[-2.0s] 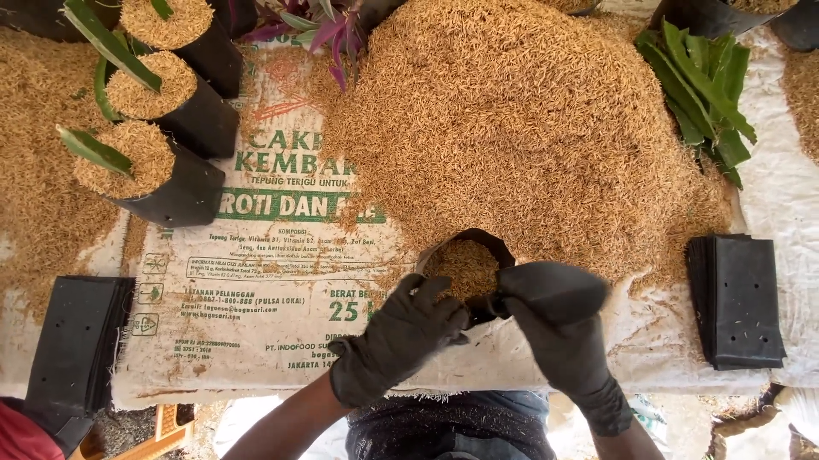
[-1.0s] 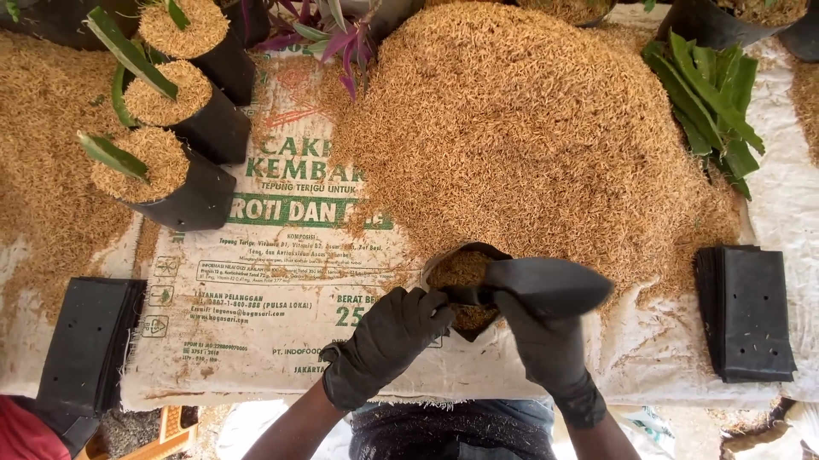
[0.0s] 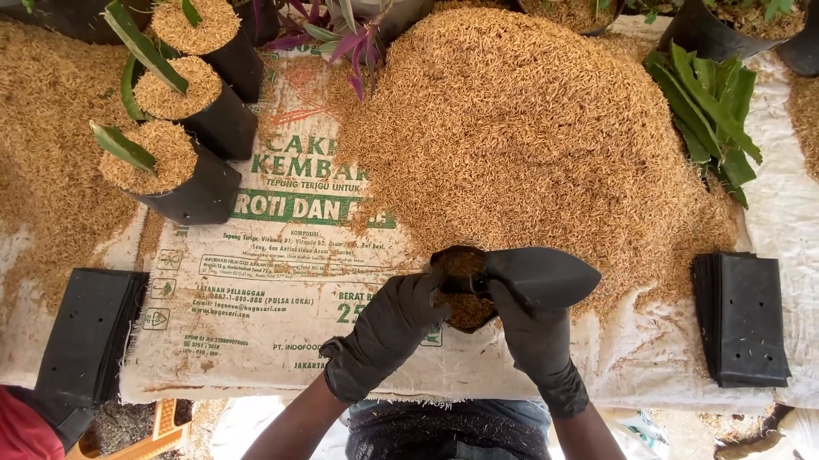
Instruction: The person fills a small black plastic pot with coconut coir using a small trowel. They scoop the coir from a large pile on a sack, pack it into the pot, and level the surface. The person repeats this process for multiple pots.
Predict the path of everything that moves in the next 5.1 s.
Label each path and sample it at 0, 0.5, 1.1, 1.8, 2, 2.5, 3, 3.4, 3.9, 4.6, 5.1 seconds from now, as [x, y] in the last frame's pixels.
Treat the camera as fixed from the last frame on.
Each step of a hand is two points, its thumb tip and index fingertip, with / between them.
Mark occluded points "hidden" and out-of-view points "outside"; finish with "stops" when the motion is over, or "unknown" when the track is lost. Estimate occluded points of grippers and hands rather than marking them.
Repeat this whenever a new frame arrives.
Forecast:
small black hand trowel: [512, 280] [578, 284] [534, 296] [530, 296] [517, 297] [531, 297] [508, 294] [523, 278] [555, 282] [531, 283] [543, 291]
left hand: [456, 306]/[438, 278] [489, 356]/[466, 309] [484, 320]/[489, 319] [430, 306]/[440, 311] [430, 305]/[441, 311] [438, 305]/[434, 305] [418, 303]/[436, 309] [423, 318]/[437, 314] [487, 346]/[473, 323] [493, 312]/[487, 315] [452, 328]/[466, 314]
right hand: [491, 284]/[502, 271] [551, 288]/[558, 285] [517, 310]/[528, 311] [512, 312]/[519, 301] [496, 310]/[502, 292] [511, 302]/[516, 285] [486, 302]/[492, 286] [500, 288]/[508, 277] [530, 286]/[535, 271] [518, 305]/[524, 314] [528, 307]/[531, 312]

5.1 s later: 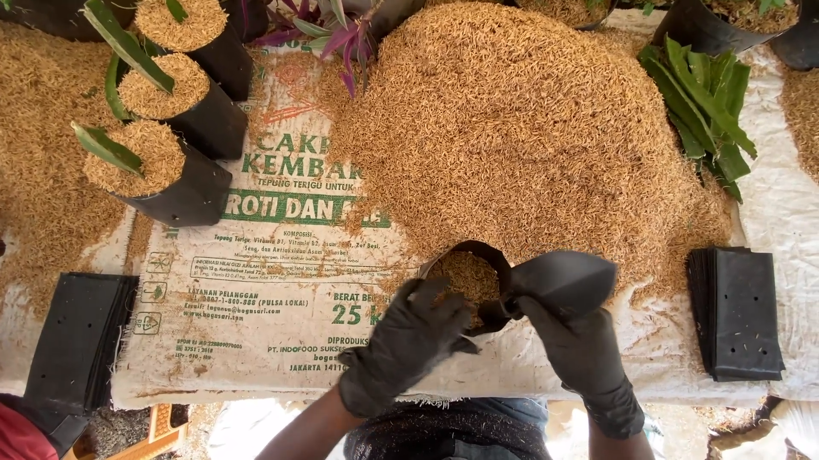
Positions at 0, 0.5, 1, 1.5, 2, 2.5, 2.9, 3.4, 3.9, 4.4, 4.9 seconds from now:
small black hand trowel: [540, 290] [520, 295] [525, 297] [524, 300] [506, 304] [582, 294] [628, 290] [572, 318] [558, 247] [589, 246] [599, 270]
open black plastic planting bag: [467, 286] [465, 289] [465, 289] [466, 290] [465, 291] [468, 290] [470, 291] [466, 290] [483, 275] [488, 266] [489, 270]
left hand: [449, 328]/[463, 314] [423, 308]/[435, 309] [419, 299]/[433, 300] [426, 296]/[434, 292] [429, 298]/[428, 285] [438, 305]/[430, 284] [429, 338]/[394, 275] [452, 329]/[415, 272] [465, 318]/[434, 252] [467, 308]/[438, 242] [468, 303]/[460, 263]
right hand: [525, 307]/[528, 312] [503, 308]/[506, 295] [504, 306]/[509, 288] [513, 308]/[517, 293] [491, 310]/[492, 289] [575, 293]/[570, 281] [641, 292]/[613, 283] [588, 345]/[577, 322] [542, 250]/[554, 243] [582, 263]/[599, 254] [611, 301]/[620, 275]

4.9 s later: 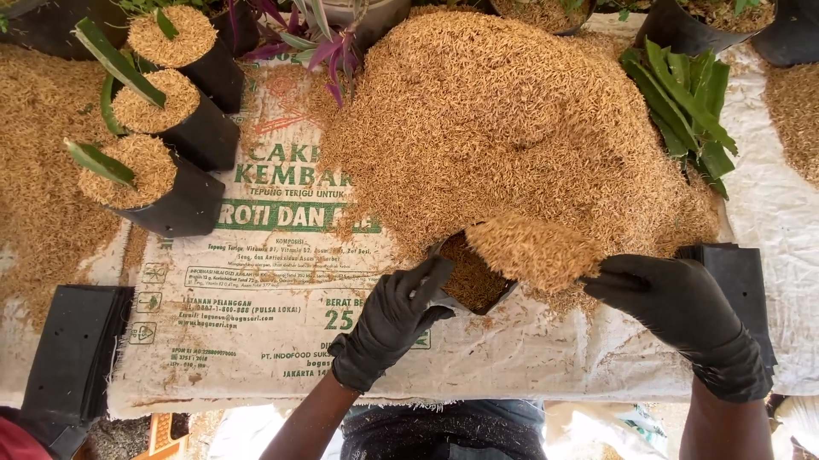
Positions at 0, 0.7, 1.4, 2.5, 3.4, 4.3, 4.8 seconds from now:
small black hand trowel: [582, 268] [597, 271] [555, 237] [507, 274] [562, 285] [516, 262] [494, 272]
left hand: [455, 303]/[444, 264] [429, 283]/[449, 284] [446, 300]/[448, 294] [455, 315]/[448, 309] [440, 304]/[458, 296] [468, 318]/[460, 308] [465, 319]/[462, 308]
right hand: [594, 298]/[603, 272] [636, 311]/[630, 269] [498, 250]/[508, 240] [487, 295]/[500, 284] [582, 328]/[557, 297] [550, 201]/[559, 236] [497, 226]/[514, 254]

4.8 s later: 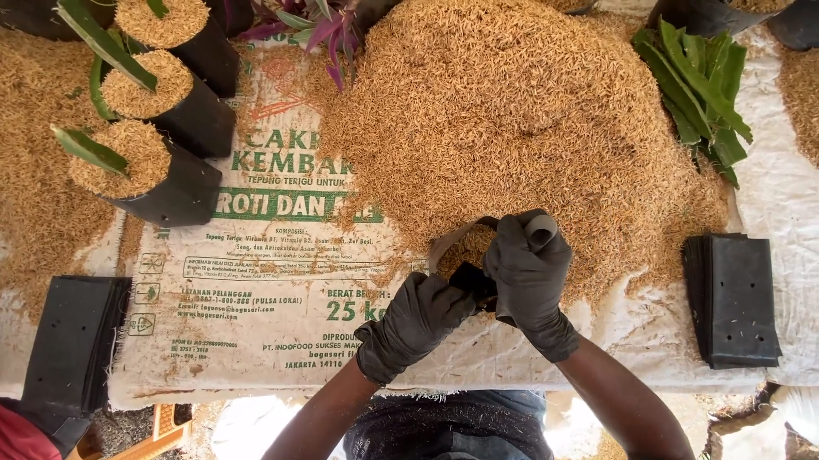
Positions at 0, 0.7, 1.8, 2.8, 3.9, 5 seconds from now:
small black hand trowel: [502, 266] [497, 271] [493, 266] [506, 265] [506, 274] [534, 268]
left hand: [469, 312]/[466, 300] [460, 305]/[460, 303] [456, 295]/[455, 300] [449, 295]/[448, 286] [441, 271]/[432, 281] [458, 247]/[437, 251]
right hand: [505, 218]/[522, 247] [506, 218]/[513, 251] [499, 213]/[513, 240] [535, 203]/[540, 231] [526, 222]/[506, 251] [573, 243]/[583, 252]

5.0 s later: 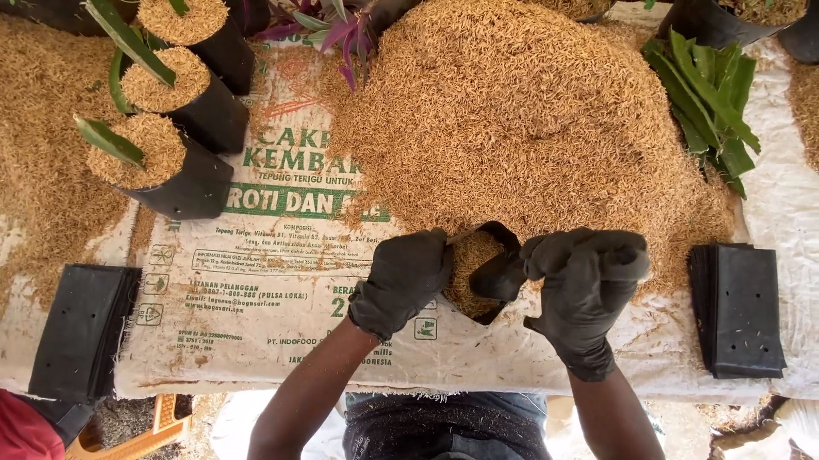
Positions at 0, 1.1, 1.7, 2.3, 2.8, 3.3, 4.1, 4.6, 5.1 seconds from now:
small black hand trowel: [537, 268] [534, 267] [504, 250] [529, 260] [508, 255] [493, 259] [487, 268] [491, 275] [507, 266]
left hand: [463, 248]/[442, 251] [484, 226]/[470, 219] [480, 220]/[475, 203] [482, 309]/[483, 312] [485, 307]/[494, 298] [484, 313]/[487, 304] [457, 316]/[475, 302] [461, 316]/[482, 306] [458, 315]/[477, 309]
right hand: [577, 244]/[587, 254] [528, 281]/[530, 273] [495, 260]/[507, 256] [525, 227]/[534, 242] [475, 226]/[495, 251] [475, 224]/[485, 244] [482, 221]/[488, 231] [496, 221]/[503, 242] [503, 212]/[508, 238]

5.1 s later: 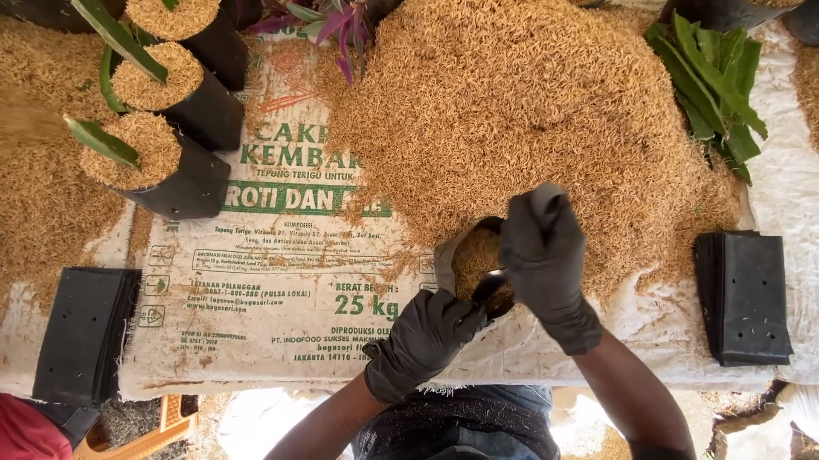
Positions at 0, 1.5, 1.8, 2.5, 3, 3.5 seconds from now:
small black hand trowel: [514, 262] [542, 253] [526, 258] [531, 255] [576, 250] [682, 252]
left hand: [464, 311]/[484, 305] [454, 310]/[458, 290] [447, 305]/[461, 291] [445, 291]/[456, 280] [463, 322]/[463, 281] [481, 301]/[489, 284]
right hand: [510, 207]/[516, 233] [572, 205]/[573, 219] [539, 220]/[538, 242] [539, 214]/[542, 233] [694, 216]/[630, 220] [787, 292]/[749, 272]

